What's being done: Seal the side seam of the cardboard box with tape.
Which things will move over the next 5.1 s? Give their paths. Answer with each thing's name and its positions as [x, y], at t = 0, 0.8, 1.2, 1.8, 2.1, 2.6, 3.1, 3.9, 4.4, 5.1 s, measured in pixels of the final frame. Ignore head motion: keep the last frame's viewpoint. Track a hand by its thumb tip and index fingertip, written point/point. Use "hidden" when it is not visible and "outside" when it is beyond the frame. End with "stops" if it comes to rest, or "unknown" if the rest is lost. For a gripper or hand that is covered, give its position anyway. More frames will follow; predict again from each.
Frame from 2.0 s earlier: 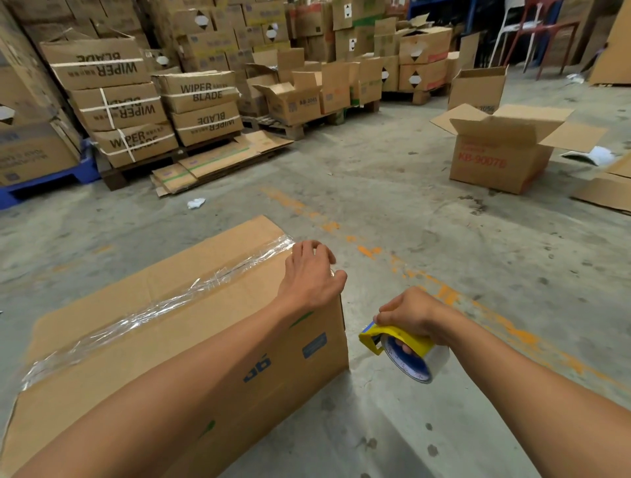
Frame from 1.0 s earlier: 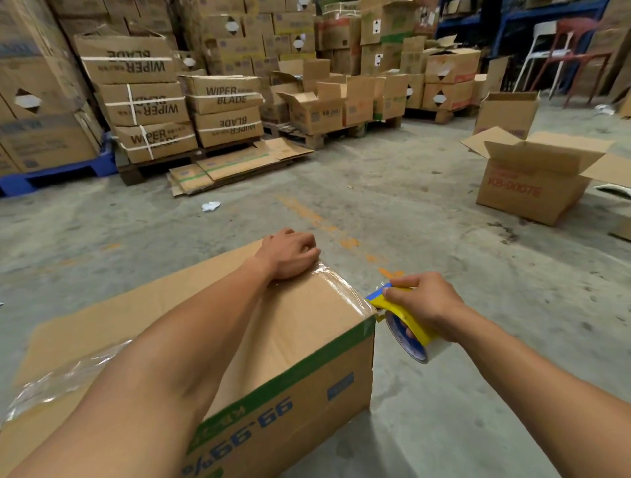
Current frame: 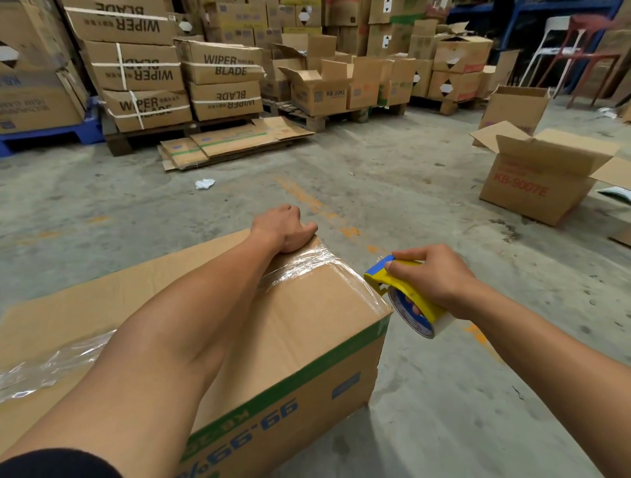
cardboard box with green stripe: [237, 350] [227, 355] [249, 370] [352, 362] [386, 354] [431, 349] [423, 351] stops
yellow and blue tape dispenser: [408, 299] [385, 265] [312, 271] [308, 277] [337, 287] [376, 292] [364, 299] [357, 296] [356, 315] [348, 344]
left hand: [309, 220]/[295, 223] [247, 239]/[242, 233] [113, 317]/[93, 297] [240, 296]/[204, 280] [293, 298]/[251, 278] [300, 272]/[291, 264] [293, 241]/[301, 267] [299, 245]/[305, 262] [270, 231]/[262, 238] [259, 263]/[260, 269]
right hand: [382, 260]/[388, 252] [363, 227]/[368, 217] [279, 232]/[290, 216] [269, 235]/[277, 219] [301, 247]/[308, 233] [347, 252]/[347, 237] [338, 258]/[328, 238] [333, 258]/[324, 231] [327, 267]/[329, 247] [304, 298]/[307, 276]

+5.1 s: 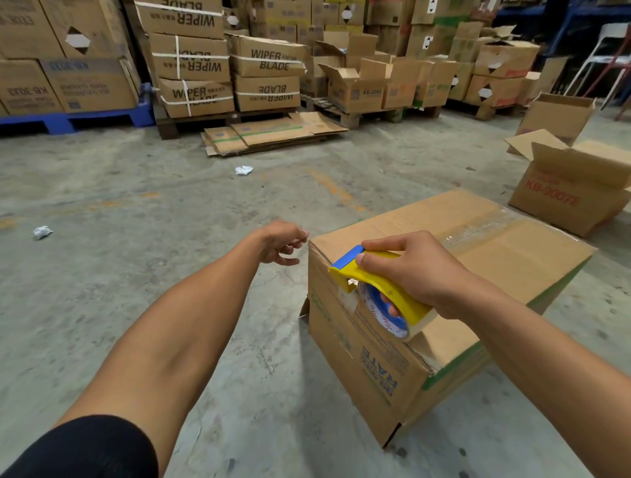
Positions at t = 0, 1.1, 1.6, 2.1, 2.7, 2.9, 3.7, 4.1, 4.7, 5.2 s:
cardboard box with green stripe: [442, 301] [448, 309] [465, 295] [455, 322] [468, 333] [464, 323] [451, 318] [451, 319] [456, 321] [460, 322]
yellow and blue tape dispenser: [385, 294] [386, 297] [384, 296] [470, 382] [473, 390] [453, 365] [505, 430] [517, 434] [538, 445] [493, 453]
left hand: [304, 236]/[306, 241] [309, 280]/[342, 251] [308, 287]/[344, 259] [306, 295]/[344, 264] [393, 359]/[409, 306] [396, 351]/[400, 287] [412, 361]/[393, 287] [407, 362]/[393, 287] [409, 364]/[396, 291] [402, 361]/[402, 292]
right hand: [354, 254]/[355, 241] [357, 256]/[358, 250] [351, 255]/[352, 254] [426, 327]/[418, 312] [440, 335]/[430, 316] [422, 317]/[418, 296] [473, 372]/[465, 342] [486, 380]/[474, 345] [504, 385]/[488, 347] [459, 403]/[452, 380]

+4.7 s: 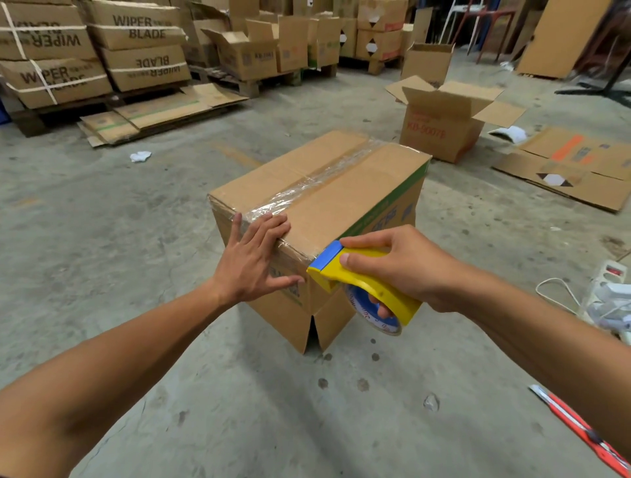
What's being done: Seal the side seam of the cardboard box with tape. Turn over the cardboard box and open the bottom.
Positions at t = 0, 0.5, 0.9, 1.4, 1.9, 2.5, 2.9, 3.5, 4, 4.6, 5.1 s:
yellow and blue tape dispenser: [369, 289] [359, 314] [386, 383] [385, 320] [385, 323] [387, 324] [389, 328] [391, 327] [335, 383] [334, 395] [331, 373]
left hand: [302, 277]/[286, 225] [298, 277]/[289, 224] [274, 255]/[284, 217] [321, 263]/[320, 229] [303, 257]/[317, 234] [289, 256]/[319, 236] [317, 286]/[318, 236] [311, 276]/[317, 234] [312, 267]/[316, 225] [311, 248]/[308, 218] [286, 226]/[251, 215]
right hand: [339, 255]/[336, 237] [331, 287]/[330, 276] [355, 370]/[367, 365] [357, 304]/[368, 310] [356, 309]/[365, 313] [357, 309]/[361, 313] [359, 315]/[361, 318] [362, 313]/[361, 313] [338, 388]/[307, 378] [326, 375]/[318, 376] [340, 202]/[357, 185]

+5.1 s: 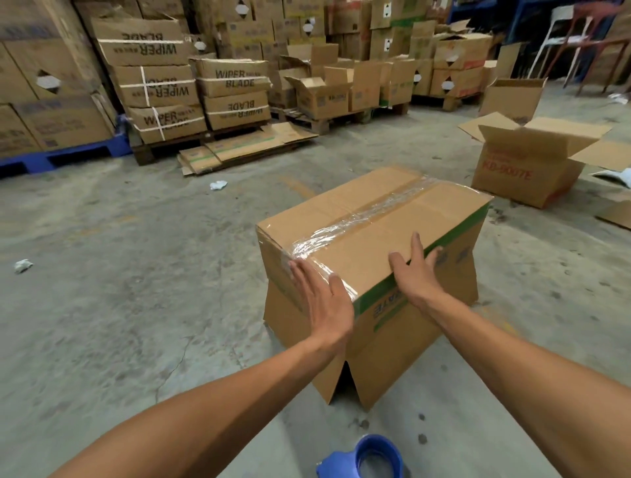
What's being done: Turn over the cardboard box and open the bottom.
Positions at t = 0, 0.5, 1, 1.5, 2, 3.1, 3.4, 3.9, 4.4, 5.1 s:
cardboard box with green stripe: [371, 274] [359, 295] [358, 294] [352, 296] [347, 297] [348, 303] [352, 303] [273, 243] [192, 311] [201, 326]
left hand: [329, 272]/[294, 256] [244, 275]/[241, 258] [259, 257]/[233, 242] [243, 237]/[234, 236] [238, 229]/[218, 218] [236, 233]/[231, 245] [238, 256]/[220, 242] [141, 226]/[100, 197] [73, 379]/outside outside/[7, 391]
right hand: [391, 251]/[413, 232] [332, 279]/[342, 276] [363, 257]/[370, 235] [357, 259]/[362, 237] [358, 259]/[364, 238] [390, 233]/[401, 215] [416, 225]/[424, 207] [352, 204]/[382, 167] [283, 308]/[302, 254] [303, 254]/[303, 243]

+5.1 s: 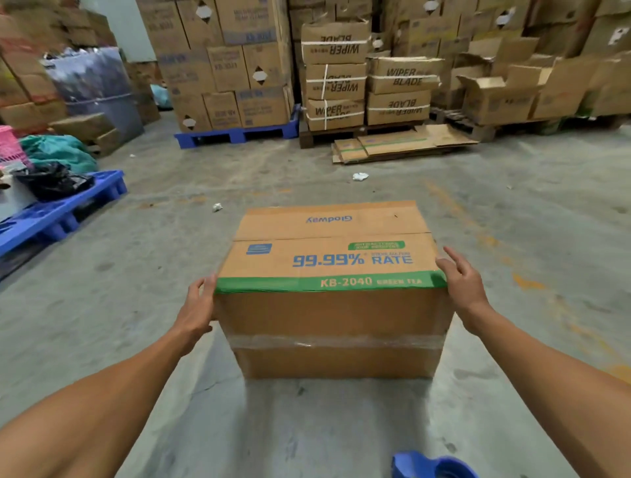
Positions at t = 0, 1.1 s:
cardboard box with green stripe: [333, 288] [322, 271]
left hand: [214, 269]/[213, 282] [240, 317]/[207, 278]
right hand: [438, 258]/[440, 248] [409, 303]/[442, 263]

